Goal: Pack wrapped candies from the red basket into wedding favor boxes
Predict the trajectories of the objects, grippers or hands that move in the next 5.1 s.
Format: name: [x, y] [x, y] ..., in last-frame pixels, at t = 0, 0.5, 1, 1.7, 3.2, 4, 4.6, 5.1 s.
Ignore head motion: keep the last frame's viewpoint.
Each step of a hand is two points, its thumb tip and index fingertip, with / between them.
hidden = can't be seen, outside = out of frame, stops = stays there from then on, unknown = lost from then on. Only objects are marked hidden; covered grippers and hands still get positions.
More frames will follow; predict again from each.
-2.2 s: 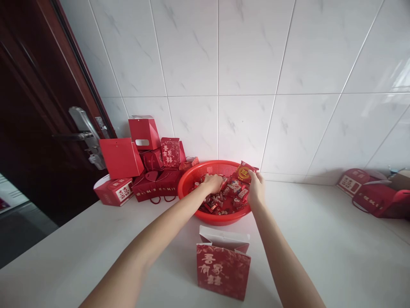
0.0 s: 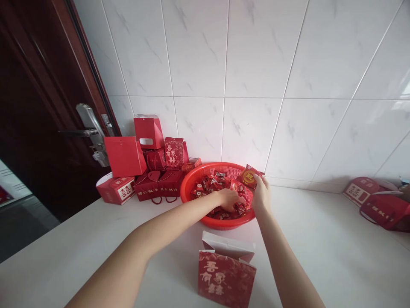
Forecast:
red snack packet with gold emblem: [250, 177] [249, 177] [250, 178] [243, 182] [251, 178] [250, 178] [246, 180] [236, 182]
dark red wrapped candy: hidden hidden [238, 195] [233, 177] [250, 175] [249, 175] [248, 174] [238, 175]
small red and gold wrapped candy: hidden hidden hidden hidden hidden [237, 184] [239, 172] [231, 174]
left hand: [233, 212]/[244, 206] [233, 211]/[243, 207] [238, 195]/[233, 199] [235, 183]/[238, 174] unknown
right hand: [254, 175]/[254, 178] [253, 174]/[254, 179] [253, 174]/[254, 178] [243, 171]/[244, 178] [246, 172]/[251, 176] [247, 171]/[251, 176] [241, 173]/[246, 175] [234, 174]/[236, 174]

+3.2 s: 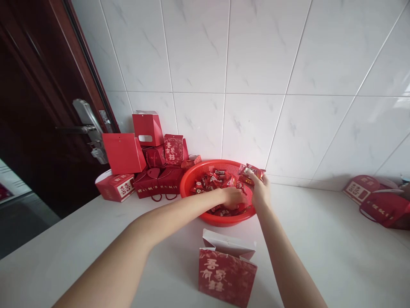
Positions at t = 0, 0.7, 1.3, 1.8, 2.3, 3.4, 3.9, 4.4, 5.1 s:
red floral paper favor bag: [227, 272] [227, 272] [227, 272] [227, 272] [227, 272] [227, 276] [231, 262] [233, 271] [233, 272]
red snack packet with gold emblem: [252, 176] [251, 175] [247, 177] [237, 180] [237, 188] [266, 204] [260, 210] [247, 225] [256, 222]
dark red wrapped candy: [251, 173] [250, 173] [248, 172] [238, 172] [232, 179] [250, 205] [248, 219] [239, 234] [229, 276]
small red and gold wrapped candy: hidden [238, 181] [239, 169] [232, 172] [224, 179] [243, 211] [242, 226] [234, 240] [233, 280]
right hand: [247, 169]/[252, 174] [247, 169]/[252, 174] [242, 171]/[247, 172] [235, 172]/[237, 171] [235, 173]/[239, 154] [244, 203]/[242, 202] [240, 218]/[238, 221] [232, 234]/[226, 242] [250, 219]/[232, 185]

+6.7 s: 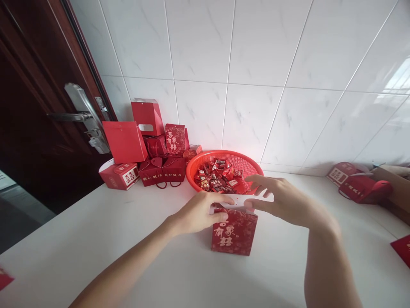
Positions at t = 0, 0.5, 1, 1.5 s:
red floral paper favor bag: [234, 228] [230, 211] [228, 214] [226, 212]
left hand: [229, 215]/[237, 204] [219, 187]/[223, 178] [217, 182]/[217, 170] [214, 186]/[218, 182]
right hand: [244, 200]/[243, 188] [237, 193]/[234, 191] [236, 190]/[231, 188] [233, 180]/[231, 189]

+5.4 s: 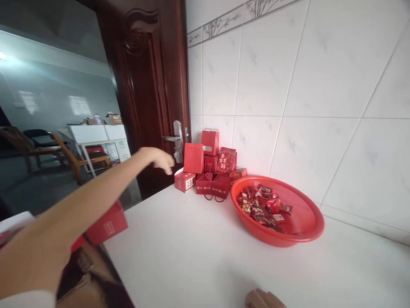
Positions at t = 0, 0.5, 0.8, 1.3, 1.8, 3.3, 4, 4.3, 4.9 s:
red favor box with white interior: [104, 222] [151, 239] [179, 250] [229, 268] [252, 274] [249, 265] [254, 257] [256, 250] [251, 254]

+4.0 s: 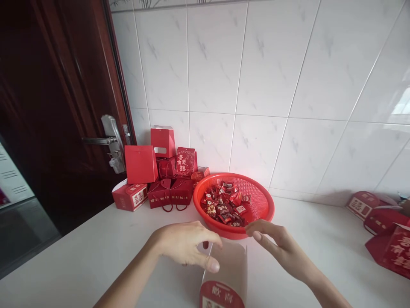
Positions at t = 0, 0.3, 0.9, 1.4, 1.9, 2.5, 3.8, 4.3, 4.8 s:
red favor box with white interior: [224, 275] [225, 262] [220, 263] [217, 264] [218, 259] [225, 269] stops
red snack packet with white and blue print: hidden hidden [236, 196] [237, 197] [238, 193] [241, 188] [235, 184] [233, 188] [233, 200]
left hand: [222, 274]/[221, 252] [219, 256]/[224, 237] [231, 193]/[231, 193] [242, 193]/[238, 189] unknown
right hand: [251, 232]/[247, 241] [245, 253]/[250, 263] [235, 253]/[243, 261] [235, 254]/[243, 260] [234, 252]/[243, 259] [261, 202]/[259, 206] [242, 187]/[238, 190] [239, 190]/[237, 197] [236, 199]/[238, 198]

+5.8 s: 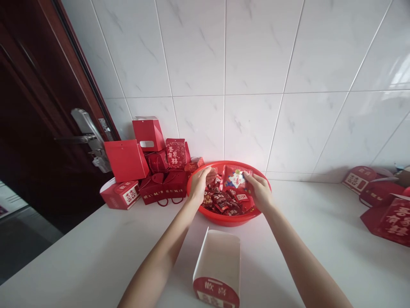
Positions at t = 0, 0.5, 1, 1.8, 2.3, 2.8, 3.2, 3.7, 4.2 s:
red snack packet with white and blue print: [236, 178] [245, 174] [244, 171] [248, 173] [246, 173] [248, 173] [248, 174] [252, 182] [249, 176]
tan square candy packet: hidden hidden hidden hidden [224, 191] [231, 179] [232, 204] stops
small red wrapped candy: hidden hidden hidden hidden hidden hidden hidden [235, 184] [239, 171]
left hand: [213, 166]/[215, 171] [213, 176]/[216, 176] [221, 195]/[222, 191] [217, 184]/[220, 186] [222, 198]/[228, 192] [227, 172]/[223, 180] [234, 189]/[225, 193] [232, 188]/[232, 187] unknown
right hand: [245, 171]/[244, 177] [251, 168]/[250, 174] [252, 172]/[254, 169] [252, 174]/[255, 170] [249, 175]/[253, 171] [249, 178]/[252, 171] [250, 178]/[252, 171] [249, 178]/[251, 172] [242, 175]/[245, 173]

